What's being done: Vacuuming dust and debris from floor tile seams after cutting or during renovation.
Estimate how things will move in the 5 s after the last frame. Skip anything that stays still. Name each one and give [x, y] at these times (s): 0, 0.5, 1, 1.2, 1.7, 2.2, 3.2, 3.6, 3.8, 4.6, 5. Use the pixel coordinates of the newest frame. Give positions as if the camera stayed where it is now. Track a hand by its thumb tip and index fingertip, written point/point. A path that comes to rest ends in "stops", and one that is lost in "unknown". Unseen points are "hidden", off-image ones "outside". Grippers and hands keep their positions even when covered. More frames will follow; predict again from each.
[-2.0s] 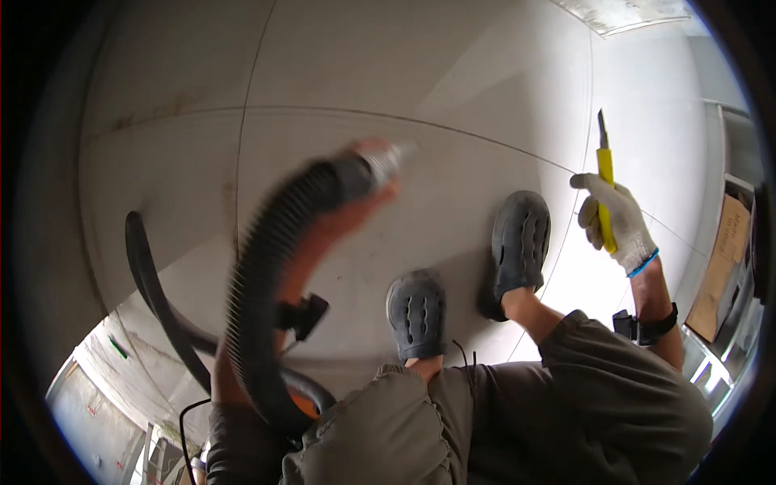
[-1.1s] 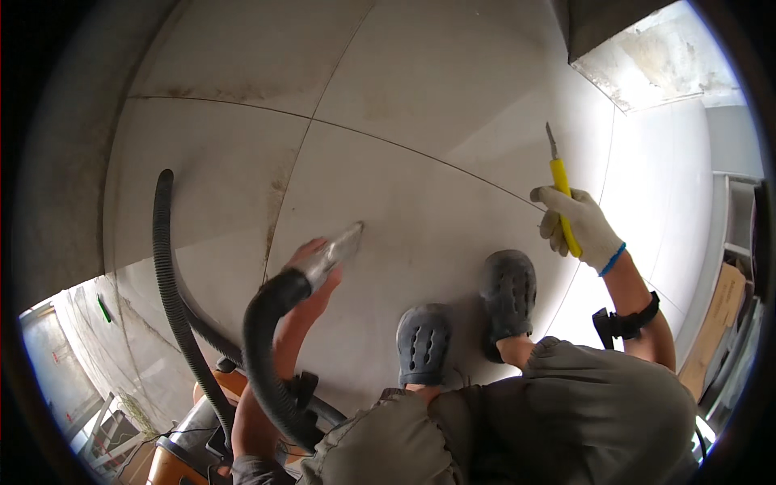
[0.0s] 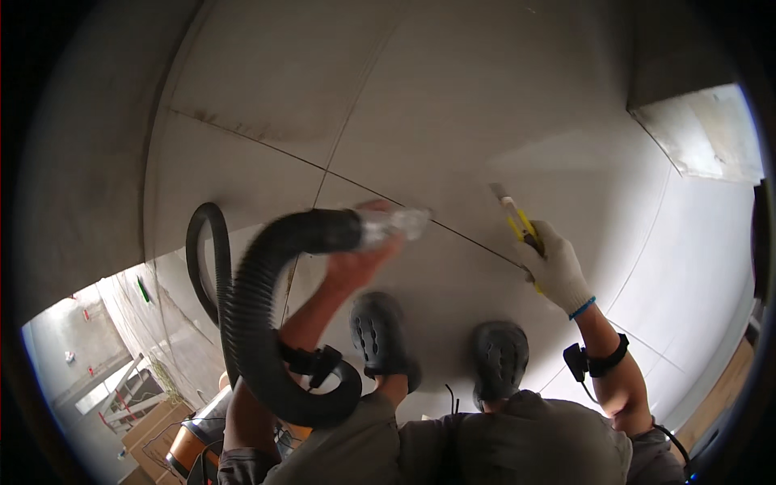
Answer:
black ribbed vacuum hose with taped nozzle: [335, 230] [251, 209] [284, 215] [335, 258] [248, 219] [247, 219] [371, 236] [252, 207] [256, 209] [270, 211] [297, 219]
yellow utility knife: [521, 226] [389, 180] [459, 224] [484, 220] [382, 184] [384, 192] [443, 199] [385, 197] [375, 195] [377, 194] [414, 203]
left hand: [380, 228]/[369, 199] [306, 184]/[295, 167] [339, 187]/[333, 176] [392, 218]/[389, 216] [314, 198]/[307, 188] [310, 192]/[302, 187] [397, 207]/[391, 202] [312, 181]/[305, 178] [312, 184]/[305, 182] [320, 190]/[309, 183] [341, 220]/[337, 202]
right hand: [524, 240]/[526, 231] [404, 194]/[399, 172] [485, 251]/[470, 220] [508, 248]/[496, 212] [413, 201]/[394, 174] [408, 218]/[398, 192] [453, 230]/[443, 190] [400, 212]/[390, 186] [387, 213]/[382, 187] [393, 223]/[388, 191] [430, 243]/[426, 208]

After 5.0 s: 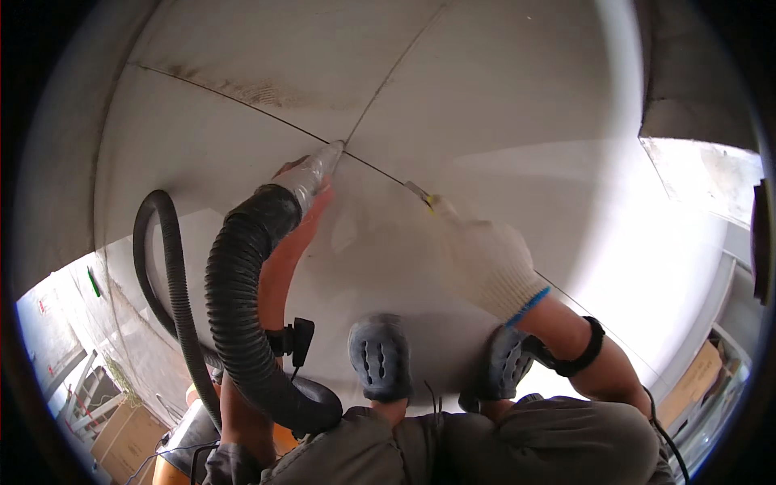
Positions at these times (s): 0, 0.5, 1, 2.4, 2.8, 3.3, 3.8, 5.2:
black ribbed vacuum hose with taped nozzle: [270, 212] [381, 267] [513, 330] [551, 319] [517, 232] [274, 117] [555, 311] [462, 242]
yellow utility knife: [430, 201] [513, 259] [562, 298] [602, 329] stops
left hand: [325, 215]/[320, 193] [431, 240]/[440, 223] [518, 308]/[538, 290] [561, 321]/[565, 309] [551, 249]/[553, 236] [343, 105]/[321, 93] [550, 254]/[571, 238] [462, 197]/[483, 176]
right hand: [450, 249]/[443, 209] [530, 292]/[523, 259] [573, 327]/[571, 298] [597, 334]/[602, 334] stops

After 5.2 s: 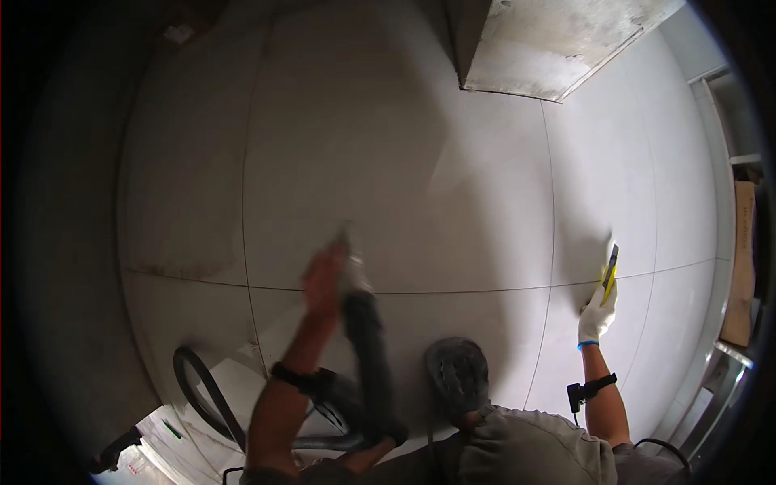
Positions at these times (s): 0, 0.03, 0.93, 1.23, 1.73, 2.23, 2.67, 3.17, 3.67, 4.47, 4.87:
black ribbed vacuum hose with taped nozzle: [359, 308] [379, 324] [263, 278] [235, 339] [261, 405] [261, 402] [257, 378] [248, 421] [234, 392] [259, 418] [260, 381]
yellow utility knife: [609, 276] [609, 276] [602, 261] [620, 255] [615, 244] [625, 239] [633, 219] [581, 180] [354, 201] [252, 312] [284, 209]
left hand: [343, 273]/[341, 250] [358, 278]/[360, 256] [280, 268]/[270, 242] [231, 311]/[222, 302] [279, 376]/[273, 362] [272, 384]/[264, 364] [260, 366]/[262, 345] [265, 395]/[259, 379] [233, 365]/[234, 354] [259, 382]/[248, 366] [260, 340]/[245, 315]
right hand: [601, 288]/[610, 279] [602, 288]/[610, 278] [601, 275]/[610, 267] [610, 269]/[616, 258] [605, 263]/[610, 249] [623, 251]/[633, 232] [630, 221]/[644, 197] [580, 206]/[586, 172] [365, 219]/[364, 187] [261, 316]/[250, 301] [288, 232]/[296, 213]

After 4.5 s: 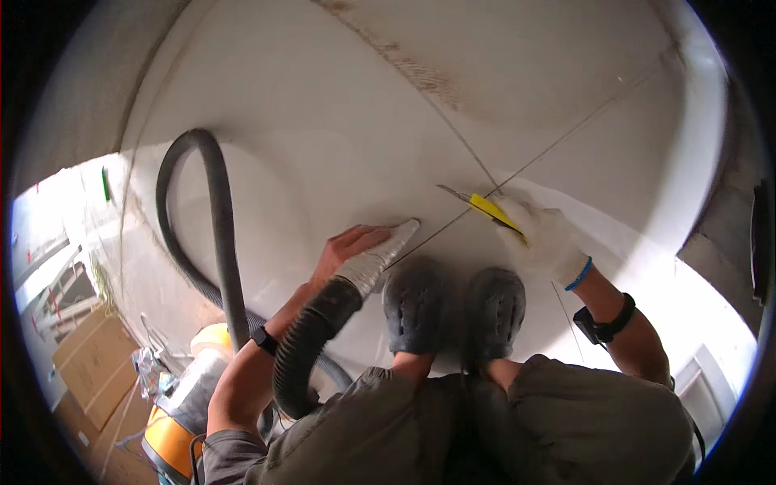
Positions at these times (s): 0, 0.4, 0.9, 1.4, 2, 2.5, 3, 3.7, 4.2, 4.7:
black ribbed vacuum hose with taped nozzle: [337, 301] [428, 284] [229, 111] [259, 166] [323, 185] [326, 89] [235, 5] [295, 159] [360, 189] [530, 115]
yellow utility knife: [487, 209] [591, 181] [554, 202] [531, 210] [454, 120] [576, 159] [591, 157] [604, 143] [566, 176] [637, 256]
left hand: [375, 259]/[378, 231] [455, 235]/[482, 205] [312, 99]/[298, 95] [327, 126]/[311, 114] [418, 168]/[407, 152] [346, 68]/[347, 45] [281, 7]/[263, 5] [356, 138]/[358, 117] [423, 171]/[430, 163] [547, 146]/[546, 133]
right hand: [505, 230]/[499, 200] [583, 202]/[589, 192] [556, 224]/[563, 201] [543, 233]/[544, 201] [471, 142]/[464, 117] [571, 178]/[583, 152] [581, 173]/[598, 153] [609, 166]/[620, 150] [566, 205]/[576, 177] [628, 273]/[642, 257]

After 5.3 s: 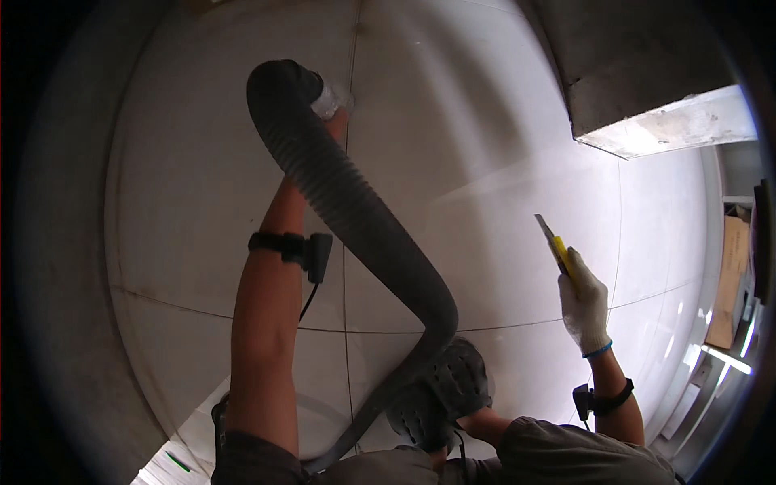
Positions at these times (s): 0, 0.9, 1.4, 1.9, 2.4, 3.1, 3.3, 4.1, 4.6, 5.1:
black ribbed vacuum hose with taped nozzle: [298, 85] [321, 326] [335, 311] [302, 45] [309, 273] [310, 342] [294, 370] [257, 306] [275, 317] [179, 311]
yellow utility knife: [559, 251] [365, 163] [376, 249] [495, 181] [377, 102] [374, 274] [374, 305] [401, 217] [419, 244] [419, 244]
left hand: [337, 105]/[327, 97] [350, 277]/[341, 277] [353, 268]/[344, 256] [352, 75]/[343, 71] [355, 261]/[346, 248] [343, 325]/[330, 306] [339, 339]/[325, 325] [270, 280]/[259, 271] [268, 311]/[249, 298] [201, 356]/[190, 365]
right hand: [566, 276]/[572, 248] [372, 195]/[374, 154] [394, 282]/[393, 244] [502, 202]/[509, 186] [389, 111]/[389, 102] [401, 310]/[384, 272] [402, 341]/[381, 307] [438, 240]/[427, 205] [279, 356]/[274, 317] [186, 326]/[190, 312]

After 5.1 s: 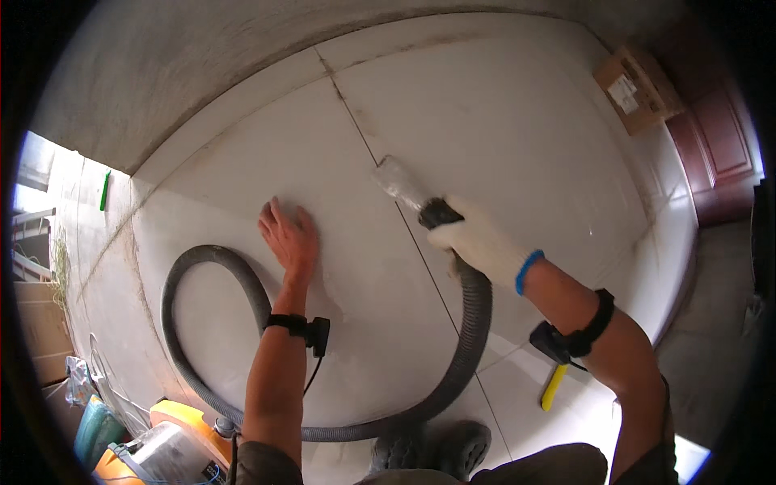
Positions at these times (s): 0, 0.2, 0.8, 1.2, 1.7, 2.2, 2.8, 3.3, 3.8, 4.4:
black ribbed vacuum hose with taped nozzle: [439, 216] [384, 129] [334, 67] [364, 66] [395, 52] [220, 131] [387, 59] [261, 96] [392, 42] [427, 22]
left hand: [305, 214]/[281, 201] [305, 211]/[278, 201] [314, 223]/[288, 214] [313, 228]/[287, 218] [316, 226]/[291, 215] [323, 225]/[297, 215] [322, 223]/[294, 212] [318, 226]/[293, 215] [319, 227]/[294, 217] [314, 228]/[288, 213]
right hand: [437, 237]/[435, 225] [378, 142]/[383, 141] [329, 73]/[339, 77] [364, 69]/[372, 75] [402, 53]/[397, 57] [236, 130]/[234, 133] [393, 62]/[375, 63] [263, 106]/[262, 107] [388, 48]/[397, 50] [437, 24]/[435, 21]

